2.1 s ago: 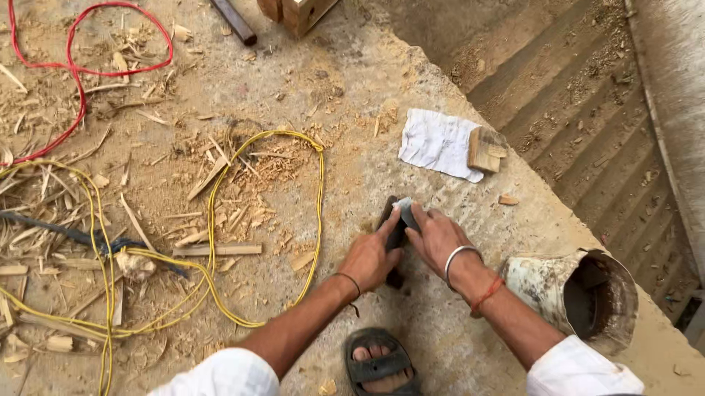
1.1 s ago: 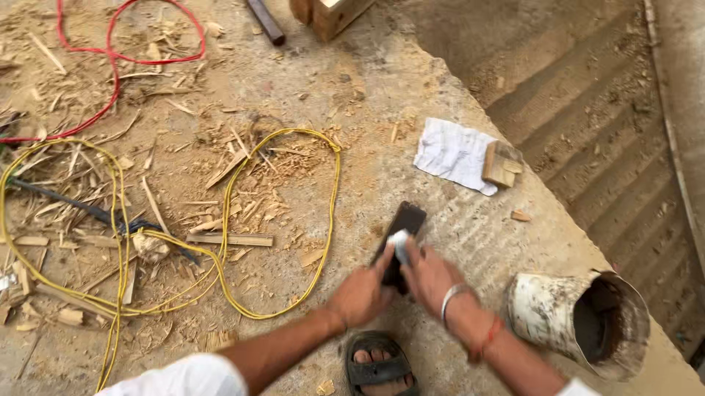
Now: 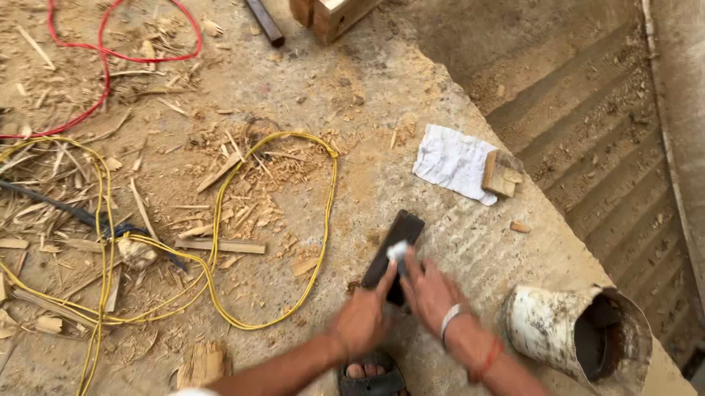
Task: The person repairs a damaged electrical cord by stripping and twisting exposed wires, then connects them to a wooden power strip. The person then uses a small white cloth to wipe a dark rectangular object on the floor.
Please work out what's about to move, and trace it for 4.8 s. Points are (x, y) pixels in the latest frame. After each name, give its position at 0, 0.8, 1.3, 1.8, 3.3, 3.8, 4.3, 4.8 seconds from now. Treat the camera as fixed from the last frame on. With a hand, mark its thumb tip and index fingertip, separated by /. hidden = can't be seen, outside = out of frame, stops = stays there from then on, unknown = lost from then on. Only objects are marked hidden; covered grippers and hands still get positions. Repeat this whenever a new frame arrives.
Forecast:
wide chisel with wooden handle: (402, 264) (398, 273) (398, 271) (407, 253) (415, 234) (408, 243) (403, 247) (407, 251)
left hand: (386, 315)/(389, 255) (382, 319)/(383, 258) (384, 314)/(384, 256) (395, 300)/(391, 243) (395, 275)/(397, 225) (390, 286)/(389, 233) (386, 291)/(384, 242) (391, 290)/(389, 237)
right hand: (405, 280)/(411, 250) (403, 283)/(409, 251) (401, 282)/(407, 251) (409, 269)/(414, 242) (413, 250)/(415, 228) (407, 261)/(410, 232) (404, 267)/(410, 237) (409, 269)/(415, 237)

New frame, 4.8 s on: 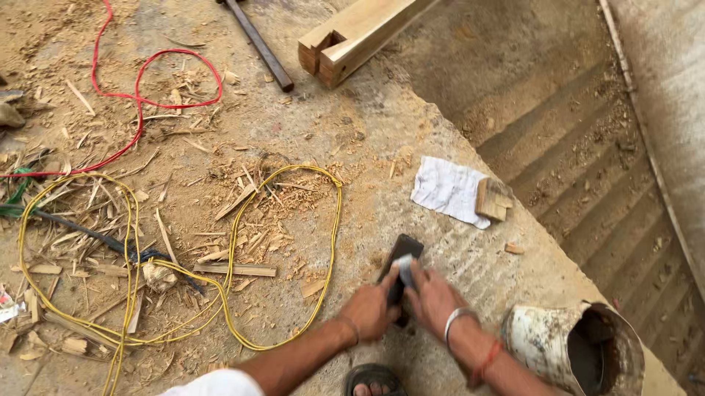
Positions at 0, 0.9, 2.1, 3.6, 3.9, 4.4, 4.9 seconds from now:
wide chisel with wooden handle: (408, 274) (408, 282) (415, 293) (415, 292) (415, 291) (415, 290) (411, 284)
right hand: (410, 291)/(415, 260) (405, 302)/(413, 263) outside outside outside (425, 302)/(429, 275) (419, 313)/(417, 275)

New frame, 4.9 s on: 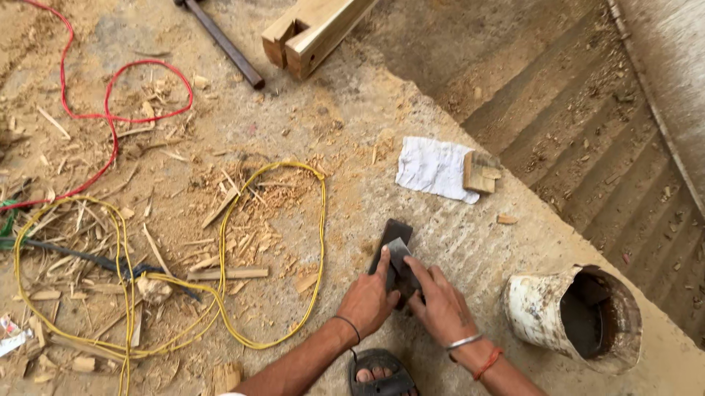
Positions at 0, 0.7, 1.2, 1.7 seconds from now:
wide chisel with wooden handle: (404, 267) (402, 280) (395, 283) (394, 274)
left hand: (394, 294)/(379, 246) (389, 323)/(386, 269) (380, 330)/(379, 272) (389, 327)/(380, 268)
right hand: (415, 295)/(409, 258) (407, 295)/(400, 269) (401, 287)/(408, 269) (402, 289)/(403, 262)

